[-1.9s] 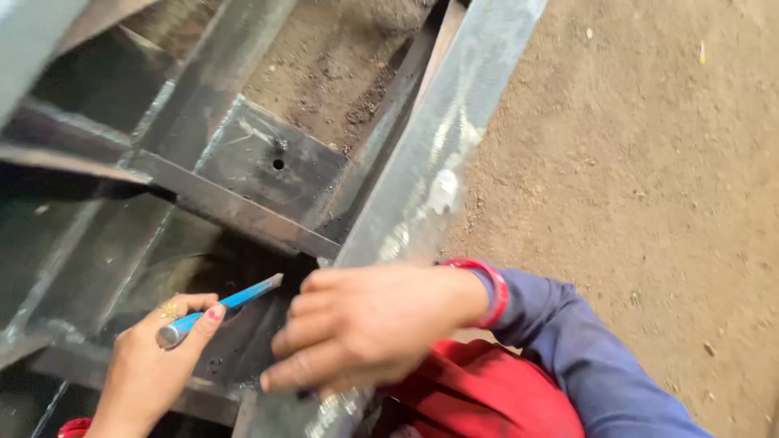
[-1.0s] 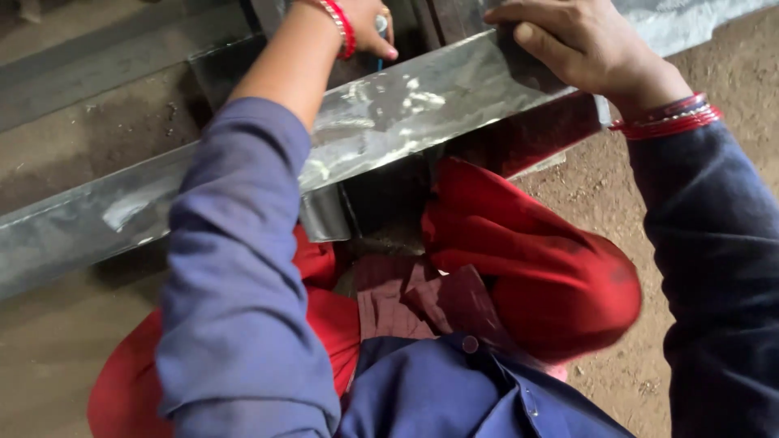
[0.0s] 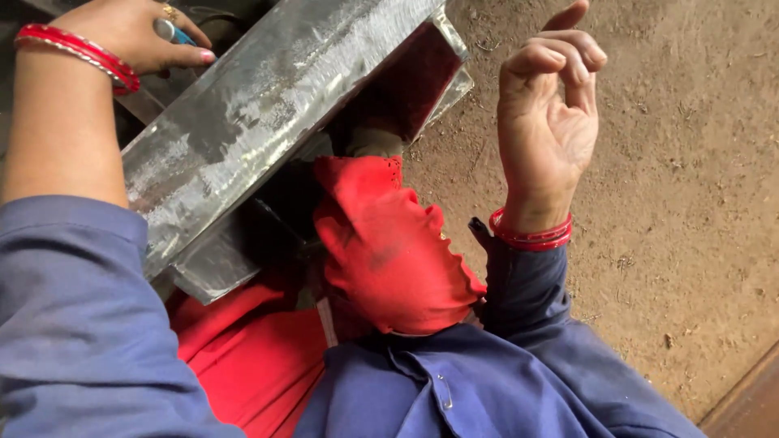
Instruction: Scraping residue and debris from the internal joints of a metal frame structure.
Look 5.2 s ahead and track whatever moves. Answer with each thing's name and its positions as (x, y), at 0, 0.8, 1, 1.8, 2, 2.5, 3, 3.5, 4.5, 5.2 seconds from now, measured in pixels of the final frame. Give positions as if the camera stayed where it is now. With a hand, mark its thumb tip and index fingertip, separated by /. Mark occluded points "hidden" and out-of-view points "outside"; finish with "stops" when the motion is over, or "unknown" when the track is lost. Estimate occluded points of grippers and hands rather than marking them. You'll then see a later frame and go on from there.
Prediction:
blue steel chisel: (178, 34) (189, 30) (231, 59) (231, 159) (194, 118) (169, 60) (129, 114) (154, 73) (165, 76) (155, 84)
left hand: (212, 62)/(210, 48) (212, 53)/(205, 37) (246, 84)/(235, 66) (238, 171)/(234, 171) (201, 124)/(203, 135) (176, 63)/(176, 83) (141, 123)/(131, 131) (161, 80)/(155, 92) (169, 88)/(158, 97) (165, 90)/(155, 101)
right hand: (589, 45)/(585, 32) (358, 173)/(347, 174) (316, 131)/(310, 120) (250, 86)/(246, 49) (248, 89)/(243, 53) (250, 97)/(249, 59) (239, 94)/(252, 70) (239, 97)/(252, 67) (220, 87)/(245, 65) (231, 96)/(247, 73)

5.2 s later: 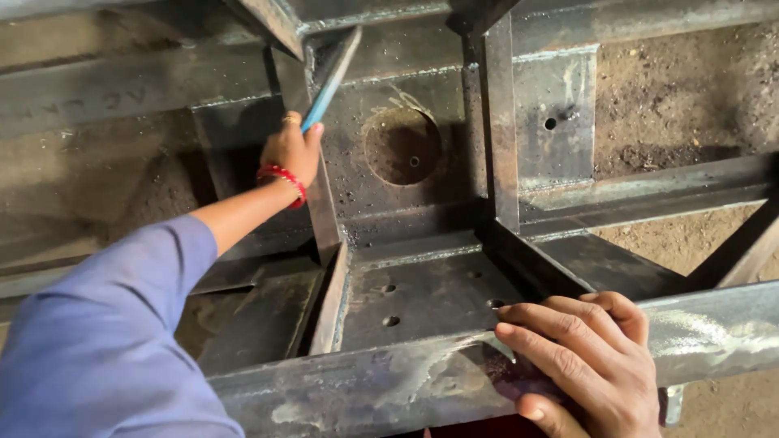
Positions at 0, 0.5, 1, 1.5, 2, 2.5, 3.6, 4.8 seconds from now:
blue steel chisel: (316, 113) (330, 103) (364, 102) (348, 100) (370, 94) (383, 90) (366, 83) (366, 113)
left hand: (322, 125)/(305, 126) (335, 114)/(317, 111) (367, 116)/(351, 117) (352, 110)/(334, 109) (374, 104)/(357, 98) (384, 100)/(368, 97) (372, 96)/(355, 96) (371, 140)/(358, 140)
right hand: (518, 401)/(509, 320) (513, 391)/(511, 316) (517, 406)/(509, 326) (509, 379)/(516, 300) (519, 390)/(520, 313) (519, 398)/(511, 314) (527, 401)/(521, 314) (529, 387)/(530, 308)

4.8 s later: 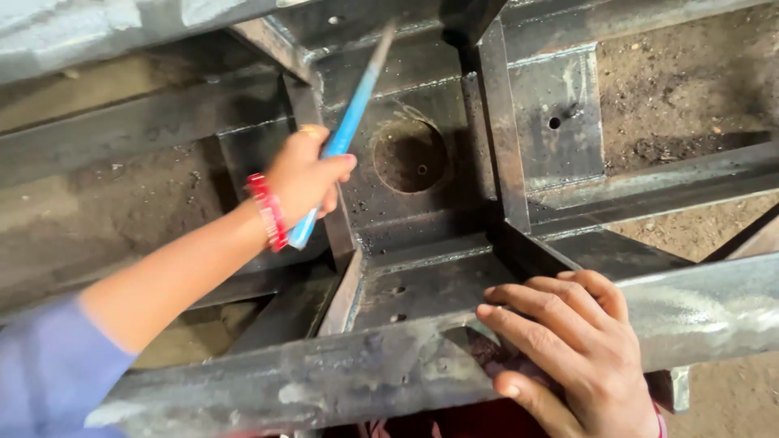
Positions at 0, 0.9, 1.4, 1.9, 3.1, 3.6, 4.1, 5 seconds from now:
blue steel chisel: (344, 134) (354, 109) hidden hidden hidden hidden (442, 270) (403, 202)
left hand: (351, 158)/(340, 159) (368, 125)/(362, 133) (398, 37)/(389, 34) unknown
right hand: (488, 383)/(490, 307) (514, 371)/(517, 329) outside/(512, 422) (370, 431)/(385, 435) (419, 425)/outside outside (449, 286)/(477, 265) (361, 361)/(357, 339)

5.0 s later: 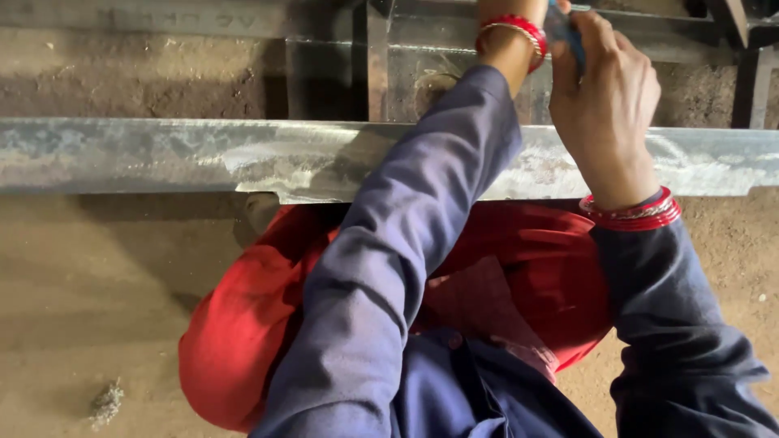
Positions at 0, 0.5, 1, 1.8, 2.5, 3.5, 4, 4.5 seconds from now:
blue steel chisel: (559, 24) hidden hidden outside outside outside outside outside
left hand: outside/(549, 10) outside/(558, 3) outside outside outside/(516, 0) outside/(520, 5) outside/(548, 21) outside/(550, 17)
right hand: (562, 55)/(573, 28) (557, 41)/(556, 10) (568, 28)/(554, 4) (537, 45)/(528, 13) (526, 51)/(530, 31) (528, 63)/(534, 25) (538, 61)/(547, 40) (548, 69)/(556, 33)

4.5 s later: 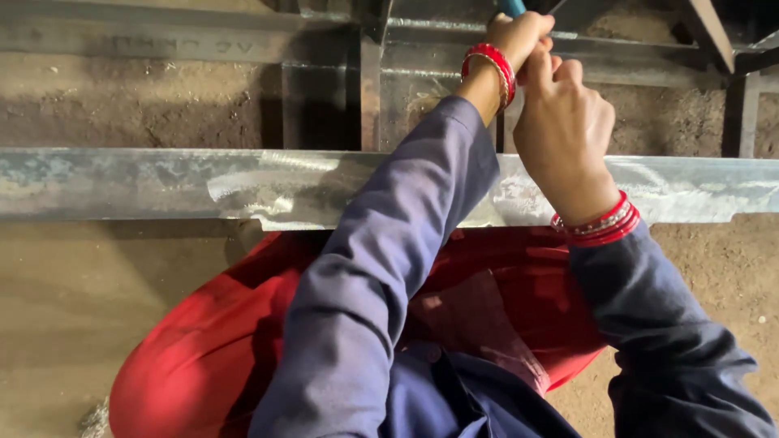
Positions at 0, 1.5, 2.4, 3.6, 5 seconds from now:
blue steel chisel: (514, 10) (503, 26) (532, 24) (517, 22) hidden
left hand: (544, 18)/(541, 39) (565, 5)/(552, 56) (595, 11)/(570, 62) outside/(565, 56) outside/(510, 17)
right hand: (538, 93)/(544, 59) (537, 87)/(545, 64) (550, 83)/(566, 68) (554, 62)/(560, 55) (506, 60)/(506, 27)

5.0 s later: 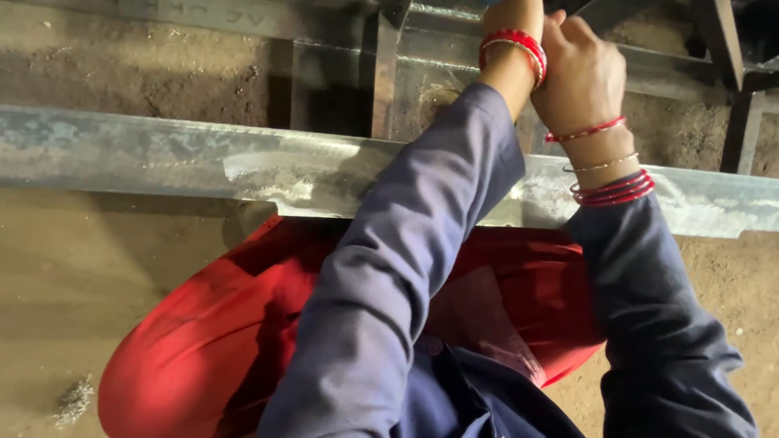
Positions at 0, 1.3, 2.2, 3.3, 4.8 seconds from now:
blue steel chisel: hidden (548, 43) (538, 46) (561, 53) (561, 43)
left hand: outside/(546, 16) outside outside/(536, 16) outside/(539, 13) outside/(555, 14)
right hand: (550, 57)/(555, 22) (564, 65)/(569, 40) (539, 64)/(544, 31) (548, 65)/(547, 40) (552, 64)/(546, 34)

